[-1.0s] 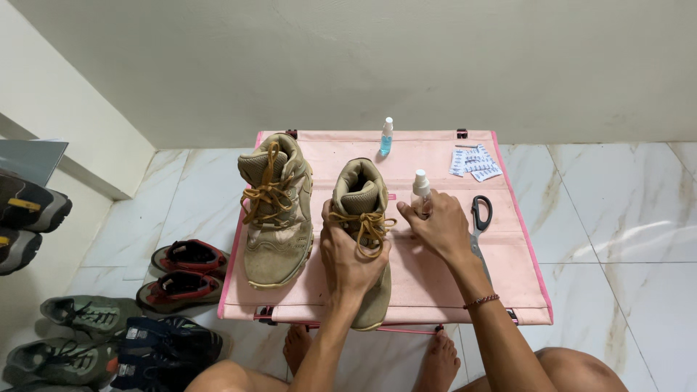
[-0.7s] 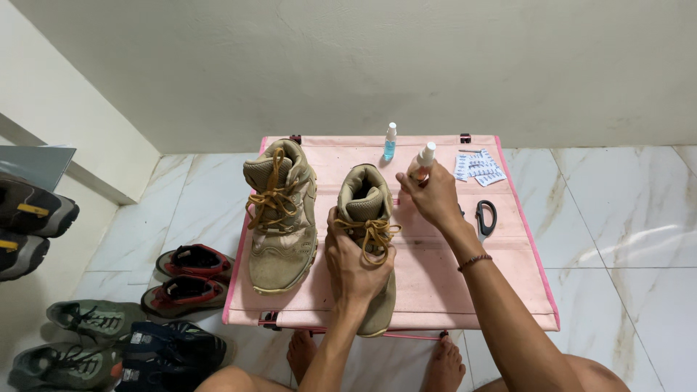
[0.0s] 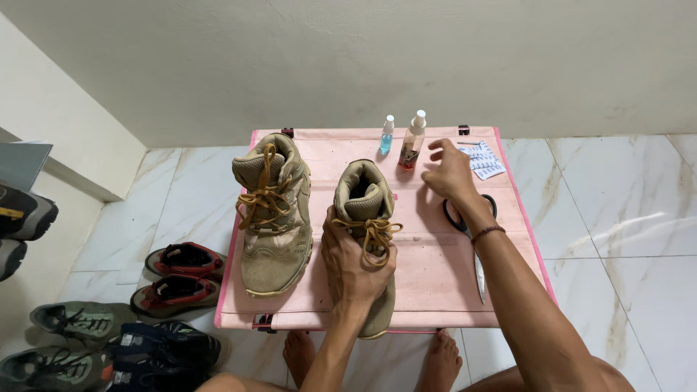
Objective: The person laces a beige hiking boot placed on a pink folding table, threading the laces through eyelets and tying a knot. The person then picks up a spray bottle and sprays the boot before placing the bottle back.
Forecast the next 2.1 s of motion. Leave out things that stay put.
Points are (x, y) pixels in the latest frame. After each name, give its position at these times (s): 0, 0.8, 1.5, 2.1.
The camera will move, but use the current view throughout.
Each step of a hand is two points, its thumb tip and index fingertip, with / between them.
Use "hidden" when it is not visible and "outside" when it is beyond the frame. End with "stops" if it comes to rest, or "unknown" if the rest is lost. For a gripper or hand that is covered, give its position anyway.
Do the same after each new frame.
beige hiking boot: (364, 244) (367, 251) (369, 259) (382, 260)
small white and blue sachet: hidden hidden (475, 190) (450, 224)
left hand: (387, 246)/(332, 203) (387, 265)/(350, 200) (399, 256)/(371, 206) (403, 278)/(394, 217)
right hand: (427, 176)/(429, 150) (451, 168)/(472, 173) (477, 209)/(485, 216) (472, 219)/(461, 214)

